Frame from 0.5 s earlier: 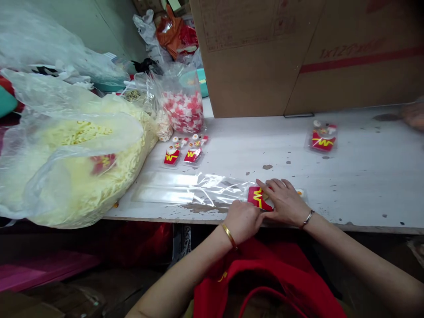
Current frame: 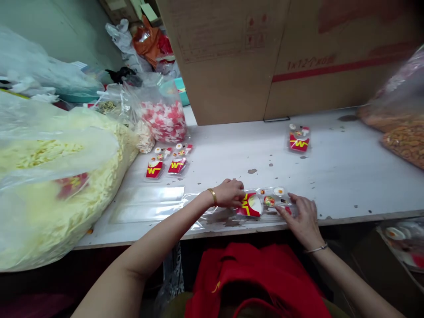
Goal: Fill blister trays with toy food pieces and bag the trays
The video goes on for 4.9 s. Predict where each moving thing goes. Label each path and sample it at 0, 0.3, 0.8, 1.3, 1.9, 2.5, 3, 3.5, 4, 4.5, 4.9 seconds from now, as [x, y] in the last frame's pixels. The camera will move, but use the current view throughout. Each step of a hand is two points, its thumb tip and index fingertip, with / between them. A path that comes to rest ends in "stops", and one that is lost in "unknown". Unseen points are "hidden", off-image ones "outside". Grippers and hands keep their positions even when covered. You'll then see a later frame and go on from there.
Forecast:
blister tray with red fries carton: [264, 203] [250, 205] [254, 216] [329, 183] [336, 184] [344, 184] stops
blister tray with red fries carton: [299, 138] [299, 138] [299, 138] [302, 133] [254, 198] [231, 210] [247, 213] [248, 209] [251, 203] [259, 202] [253, 204]
clear plastic sleeve bag: [222, 210] [240, 210] [251, 220] [328, 186] [336, 186] [343, 187] stops
clear plastic sleeve bag: hidden hidden hidden hidden hidden [170, 204] [197, 190] [206, 185] [199, 198] [218, 199] [244, 209]
left hand: [242, 207]/[243, 203] [256, 197]/[255, 198] [276, 172]/[271, 177] [306, 150]/[305, 145] [219, 202]/[219, 195] [195, 201]/[194, 207] [231, 211]/[228, 202] [215, 210]/[214, 212] [241, 220]/[238, 224] [240, 209]/[241, 199] [263, 197]/[260, 196]
right hand: [279, 208]/[288, 194] [281, 196]/[271, 192] [282, 177]/[283, 181] [342, 168]/[346, 163] [259, 216]/[244, 186] [232, 228]/[220, 195] [247, 229]/[230, 199] [244, 225]/[234, 194] [242, 217]/[239, 188] [277, 207]/[287, 188] [284, 196]/[275, 188]

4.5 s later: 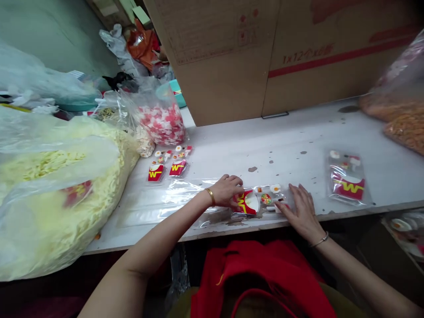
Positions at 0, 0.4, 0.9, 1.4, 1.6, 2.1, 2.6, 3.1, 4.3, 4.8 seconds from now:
blister tray with red fries carton: [260, 201] [253, 203] [248, 210] [261, 215] [264, 210] [290, 212] [319, 191] [343, 174] [347, 178] [347, 178]
blister tray with red fries carton: [179, 162] [179, 162] [179, 162] [179, 162] [179, 162] [179, 162] [179, 162] [182, 160] [255, 191] [253, 202]
clear plastic sleeve bag: [219, 200] [242, 209] [240, 219] [258, 220] [263, 215] [290, 217] [318, 196] [344, 177] [349, 183] [349, 183]
clear plastic sleeve bag: hidden hidden hidden hidden hidden hidden hidden hidden [189, 199] [208, 178]
left hand: [241, 209]/[242, 198] [263, 195]/[260, 195] [275, 186]/[269, 187] [271, 166]/[265, 170] [267, 162]/[261, 165] [280, 170]/[280, 166] [213, 161]/[212, 157] [188, 163]/[188, 160] [217, 194]/[217, 196] [228, 196]/[230, 196]
right hand: [278, 204]/[287, 185] [284, 193]/[275, 185] [274, 193]/[272, 193] [283, 178]/[284, 172] [280, 184]/[273, 182] [295, 181]/[284, 178] unknown

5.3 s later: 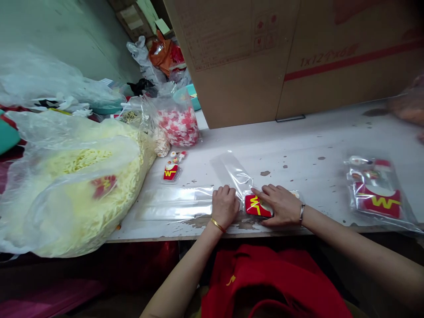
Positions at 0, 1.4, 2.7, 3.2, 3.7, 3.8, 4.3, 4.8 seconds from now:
blister tray with red fries carton: [268, 204] [281, 197] [283, 203] [301, 191] [321, 178] stops
blister tray with red fries carton: [172, 167] [172, 167] [172, 167] [172, 167] [201, 165] [228, 169] [261, 198] [255, 202]
clear plastic sleeve bag: [233, 177] [238, 193] [281, 207] [300, 195] [322, 180] stops
clear plastic sleeve bag: hidden hidden hidden hidden hidden hidden [175, 205] [194, 195]
left hand: [236, 199]/[237, 197] [258, 199]/[268, 185] [296, 158]/[291, 162] [202, 161]/[198, 158] [202, 179]/[201, 179] [224, 187]/[222, 186] [220, 200]/[217, 198] [217, 200]/[216, 203]
right hand: [262, 222]/[252, 190] [294, 204]/[315, 188] [302, 178]/[305, 168] unknown

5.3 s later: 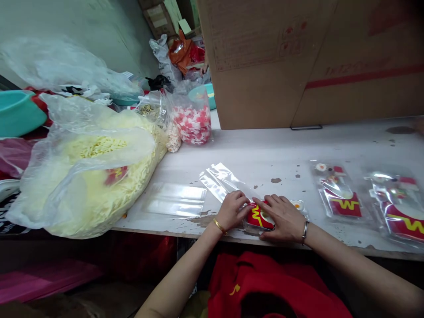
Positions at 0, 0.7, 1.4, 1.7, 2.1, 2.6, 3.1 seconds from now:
blister tray with red fries carton: [273, 215] [273, 209] [276, 206] [280, 207] [269, 209] [264, 211] [258, 226]
clear plastic sleeve bag: [224, 184] [238, 183] [256, 223] [261, 227] [260, 225] [256, 223] [261, 229]
left hand: [253, 210]/[251, 205] [239, 208]/[238, 213] [264, 217]/[269, 200] [263, 220]/[262, 210] [263, 207]/[262, 207] [269, 200]/[269, 201] [284, 188]/[279, 190]
right hand: [262, 236]/[253, 199] [255, 222]/[256, 191] [278, 223]/[284, 191] [297, 210]/[307, 192] [275, 216]/[292, 191] [275, 212]/[283, 194] [285, 194]/[286, 202]

